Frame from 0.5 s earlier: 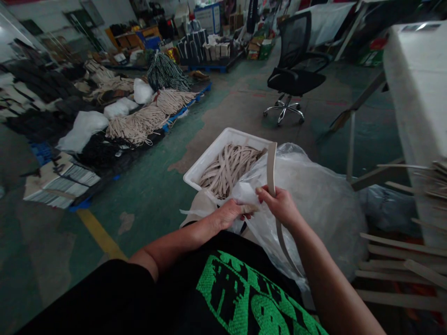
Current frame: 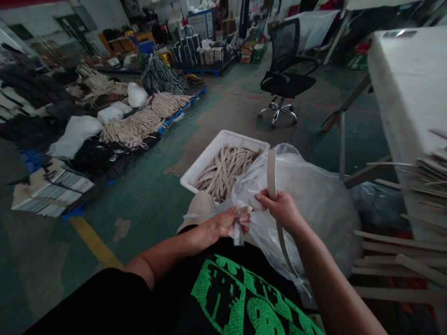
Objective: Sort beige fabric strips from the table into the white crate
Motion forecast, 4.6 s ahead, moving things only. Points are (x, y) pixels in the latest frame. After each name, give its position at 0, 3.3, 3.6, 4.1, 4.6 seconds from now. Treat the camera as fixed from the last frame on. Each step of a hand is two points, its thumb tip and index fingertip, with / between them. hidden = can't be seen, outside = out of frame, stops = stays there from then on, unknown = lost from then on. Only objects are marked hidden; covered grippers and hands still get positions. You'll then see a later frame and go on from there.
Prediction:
beige fabric strip: (275, 209) (254, 194) (255, 193) (250, 193) (244, 190)
wad of translucent white tape: (239, 212) hidden (217, 194) (229, 193) (225, 199)
right hand: (254, 194)/(260, 202) (257, 192)/(257, 177) (258, 194)/(257, 181) (257, 195)/(255, 183) (250, 195)/(248, 189)

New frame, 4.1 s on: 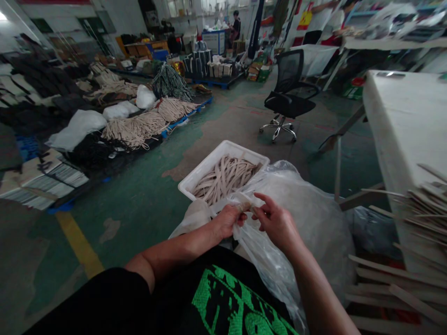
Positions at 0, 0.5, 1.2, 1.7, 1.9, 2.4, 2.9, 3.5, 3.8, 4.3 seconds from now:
beige fabric strip: (250, 207) (244, 203) (239, 151) (229, 196) (232, 205) (236, 164) (230, 177) hidden hidden hidden
wad of translucent white tape: (229, 205) (224, 210) (200, 210) (213, 208) (212, 210) (204, 212) (202, 198) (222, 222) (231, 219) (234, 214)
left hand: (250, 201)/(243, 204) (251, 206)/(245, 212) (208, 193)/(206, 200) (230, 199)/(227, 202) (229, 206)/(224, 209) (221, 201)/(221, 204) (215, 188)/(217, 200) (242, 226)/(235, 240) (239, 220)/(237, 236) (236, 212)/(236, 215)
right hand: (257, 209)/(255, 197) (251, 209)/(248, 202) (264, 143)/(265, 134) (236, 202)/(234, 195) (239, 212)/(237, 205) (251, 163)/(253, 154) (237, 184)/(238, 178) (239, 211)/(236, 224) (245, 209)/(244, 217) (259, 210)/(259, 220)

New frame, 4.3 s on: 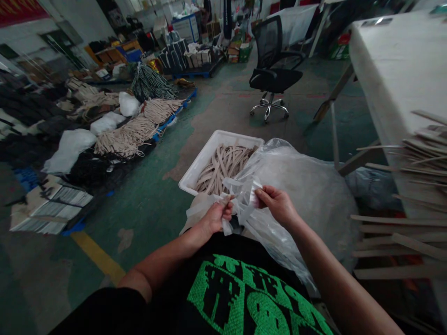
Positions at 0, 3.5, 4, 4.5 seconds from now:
bunch of beige fabric strips: hidden hidden outside (276, 223)
wad of translucent white tape: (233, 199) hidden (276, 213) (215, 207)

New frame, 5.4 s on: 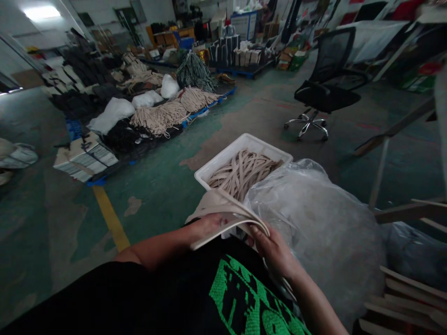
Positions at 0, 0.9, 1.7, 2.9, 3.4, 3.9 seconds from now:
bunch of beige fabric strips: (253, 221) (294, 236) (297, 228) (299, 225) (288, 227) (277, 221)
beige fabric strip: hidden (247, 209) (258, 237) (264, 210) (255, 213) (253, 210)
wad of translucent white tape: (223, 223) (223, 199) (228, 203) (234, 201) (232, 199) (238, 208)
left hand: (233, 206)/(234, 212) (225, 182)/(228, 182) (232, 188)/(233, 187) (242, 185)/(239, 192) (244, 190)/(242, 195) (249, 199)/(244, 205)
right hand: (251, 227)/(248, 235) (274, 239)/(273, 246) (278, 225)/(273, 228) (275, 223)/(286, 240) (267, 225)/(276, 241) (260, 218)/(265, 235)

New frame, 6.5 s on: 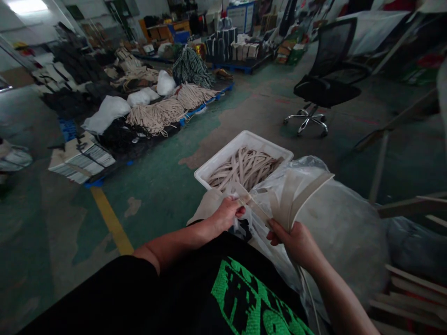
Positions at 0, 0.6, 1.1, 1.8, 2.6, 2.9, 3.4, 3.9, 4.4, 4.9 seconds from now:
bunch of beige fabric strips: (288, 221) (306, 224) (301, 202) (311, 224) (281, 217) (274, 219) (285, 211) (288, 211) (288, 224) (288, 222)
beige fabric strip: (255, 207) (279, 168) (278, 179) (287, 135) hidden hidden hidden hidden hidden hidden
wad of translucent white tape: (236, 207) (260, 162) (261, 166) (277, 121) (242, 203) (242, 216) (245, 215) stops
left hand: (251, 196)/(243, 203) (285, 160)/(270, 168) (285, 164)/(268, 171) (295, 125)/(282, 132) (253, 205)/(251, 216) (258, 225)/(251, 236) (252, 203)/(254, 215) (262, 218)/(252, 226) (257, 215)/(255, 221) (252, 208)/(252, 213)
right hand: (267, 219)/(270, 238) (290, 205)/(276, 210) (278, 191)/(275, 205) (300, 207)/(289, 206) (265, 206)/(258, 214) (256, 209)/(259, 218) (265, 208)/(269, 213) (266, 204)/(271, 209) (271, 218)/(276, 224) (269, 213)/(274, 220)

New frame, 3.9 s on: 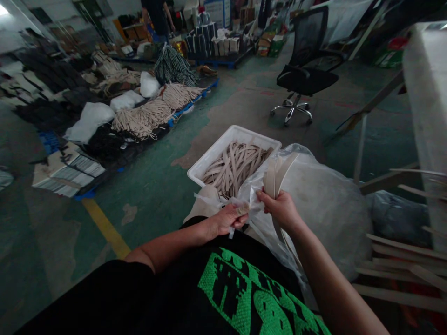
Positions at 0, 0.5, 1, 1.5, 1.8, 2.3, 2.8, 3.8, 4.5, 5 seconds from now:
bunch of beige fabric strips: (275, 195) (276, 207) (276, 206) (266, 190) (268, 187) (271, 188) (276, 194) (268, 195) (251, 204) (250, 205)
wad of translucent white tape: (240, 206) (239, 205) (237, 204) (237, 197) (242, 199) (242, 197) (237, 205) (209, 185) (207, 184) (204, 185)
left hand: (251, 206)/(244, 215) (247, 203)/(246, 210) (242, 198)/(243, 203) (251, 203)/(244, 206) (256, 215)/(244, 219) (259, 230)/(249, 234) (247, 206)/(249, 218) (220, 173)/(220, 183) (216, 167)/(219, 179) (218, 167)/(219, 180)
right hand: (255, 192)/(260, 196) (260, 205)/(266, 210) (258, 200)/(263, 206) (247, 190)/(251, 194) (248, 186)/(252, 190) (253, 181)/(258, 184) (269, 175)/(259, 174) (258, 192)/(252, 193) (239, 208)/(241, 218) (239, 210)/(242, 221)

